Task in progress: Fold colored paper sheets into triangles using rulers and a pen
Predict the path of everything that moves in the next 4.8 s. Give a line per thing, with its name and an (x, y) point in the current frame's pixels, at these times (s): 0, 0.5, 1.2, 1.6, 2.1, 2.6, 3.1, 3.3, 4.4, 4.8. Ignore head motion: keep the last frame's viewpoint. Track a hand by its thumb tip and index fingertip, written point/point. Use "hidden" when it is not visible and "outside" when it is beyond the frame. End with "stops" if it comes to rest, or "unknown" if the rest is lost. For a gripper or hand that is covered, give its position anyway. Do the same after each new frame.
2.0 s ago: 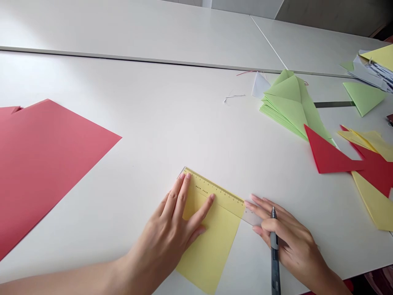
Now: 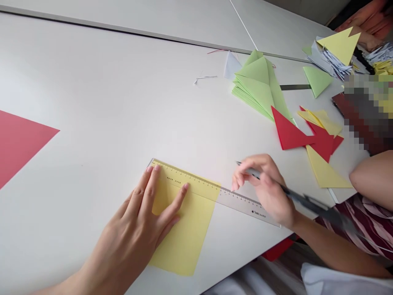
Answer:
yellow square paper sheet: (172, 217) (172, 216) (174, 220) (169, 229) (171, 228) (170, 227) (169, 226) (170, 226) (164, 224) (164, 224)
clear plastic ruler: (215, 193) (215, 193) (216, 198) (216, 206) (215, 206) (215, 204) (215, 201) (216, 200) (216, 195) (215, 195)
black and grey pen: (289, 193) (245, 154) (225, 206) (225, 209) (226, 208) (225, 207) (225, 206) (225, 206) (231, 192) (231, 192)
left hand: (176, 211)/(190, 187) (174, 210)/(188, 187) (169, 212)/(185, 190) (175, 217)/(183, 196) (176, 218)/(183, 196) (175, 216)/(185, 194) (168, 217)/(187, 190) (168, 218)/(187, 190) (171, 212)/(191, 189) (171, 211)/(190, 190)
right hand: (256, 176)/(242, 176) (206, 156)/(204, 162) (199, 200)/(200, 200) (201, 200)/(201, 206) (202, 200)/(204, 206) (201, 200)/(204, 206) (201, 200)/(202, 206) (201, 199)/(202, 206) (207, 199)/(210, 189) (207, 198)/(210, 189)

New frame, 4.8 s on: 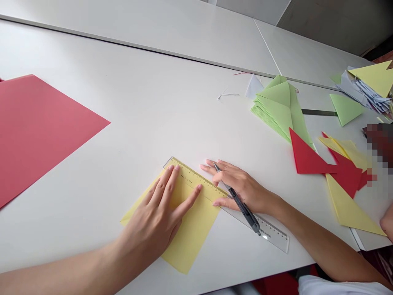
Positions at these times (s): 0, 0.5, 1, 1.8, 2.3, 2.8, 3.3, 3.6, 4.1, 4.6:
yellow square paper sheet: (173, 214) (174, 213) (175, 209) (177, 208) (176, 207) stops
black and grey pen: (238, 201) (262, 188) (263, 179) (266, 175) (269, 176) (275, 183) (275, 183) (293, 203) (262, 234) (262, 234)
left hand: (180, 205)/(201, 189) (181, 204)/(202, 188) (180, 205)/(202, 188) (181, 206)/(207, 187) (180, 204)/(206, 187) (181, 205)/(206, 188) (181, 204)/(207, 188) (180, 205)/(205, 188) (187, 207)/(205, 186) (187, 208)/(204, 186)
right hand: (214, 201)/(218, 193) (234, 173)/(222, 169) (224, 177)/(231, 184) (229, 179)/(240, 190) (228, 175)/(243, 187) (234, 179)/(252, 194) (234, 180)/(250, 194) (247, 184)/(236, 190) (234, 213)/(238, 212) (234, 212)/(238, 211)

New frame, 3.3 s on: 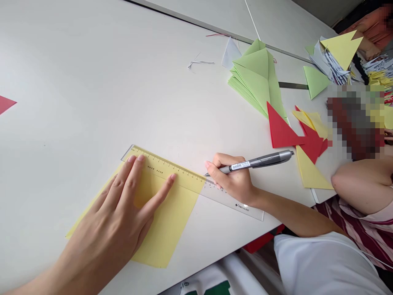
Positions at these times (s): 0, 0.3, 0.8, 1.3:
black and grey pen: (250, 165) (267, 186) (239, 216) (239, 216)
left hand: (149, 204)/(177, 182) (148, 205)/(175, 181) (156, 206)/(176, 179) (157, 207)/(176, 179)
right hand: (208, 168)/(226, 179) (221, 171)/(210, 178) (212, 200)/(216, 199) (212, 199)/(216, 198)

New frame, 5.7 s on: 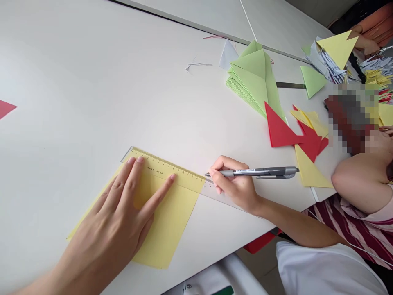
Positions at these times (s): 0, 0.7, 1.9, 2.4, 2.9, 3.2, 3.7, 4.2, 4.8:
yellow square paper sheet: hidden (135, 221) (144, 219) (145, 219) (137, 229) (121, 252) (114, 258) (113, 259) (135, 212)
clear plastic ruler: hidden (183, 217) (207, 196) (207, 196) (207, 196) (207, 196) (207, 196) (207, 196) (212, 157)
black and grey pen: (253, 173) (232, 140) stops
right hand: (211, 172)/(217, 181) (238, 129)/(221, 113) (157, 166)/(157, 152) (156, 174)/(154, 154) (141, 183)/(134, 173) (161, 199)/(99, 211) (146, 223)/(102, 232) (147, 219)/(110, 232) (225, 174)/(225, 147)

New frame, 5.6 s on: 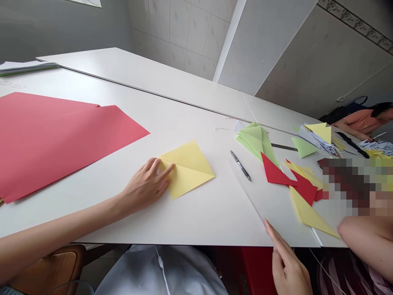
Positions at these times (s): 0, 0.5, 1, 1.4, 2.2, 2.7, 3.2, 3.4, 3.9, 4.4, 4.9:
yellow square paper sheet: (185, 168) (185, 173) (200, 163) (200, 162) (200, 159) stops
clear plastic ruler: (254, 205) (177, 192) (194, 178) (190, 176) (188, 170) (189, 167) stops
left hand: (170, 178)/(175, 166) (165, 186)/(165, 172) (192, 180)/(191, 163) (191, 180)/(189, 163) (189, 179)/(185, 160) (187, 178)/(184, 158) (186, 177)/(182, 153) (186, 178)/(183, 155) (187, 178)/(185, 156) (185, 177)/(184, 155) (184, 175)/(184, 155)
right hand: (275, 250)/(266, 223) (190, 230)/(189, 203) (202, 149)/(207, 148) (211, 148)/(211, 149) (210, 146)/(210, 146) stops

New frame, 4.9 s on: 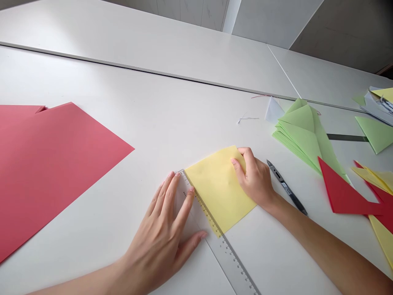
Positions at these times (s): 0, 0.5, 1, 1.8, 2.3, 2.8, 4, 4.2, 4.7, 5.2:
yellow square paper sheet: (220, 187) (221, 187) (221, 185) (224, 182) (224, 179) (224, 179) (224, 185) (223, 186) stops
clear plastic ruler: (214, 236) (214, 236) (216, 237) (222, 242) (222, 241) (221, 242) (219, 247) (215, 245) stops
left hand: (201, 227)/(196, 189) (200, 226)/(197, 190) (202, 228)/(198, 191) (210, 231)/(200, 192) (218, 234)/(201, 191) (217, 237)/(204, 192) (213, 237)/(200, 191) (212, 241)/(198, 193) stops

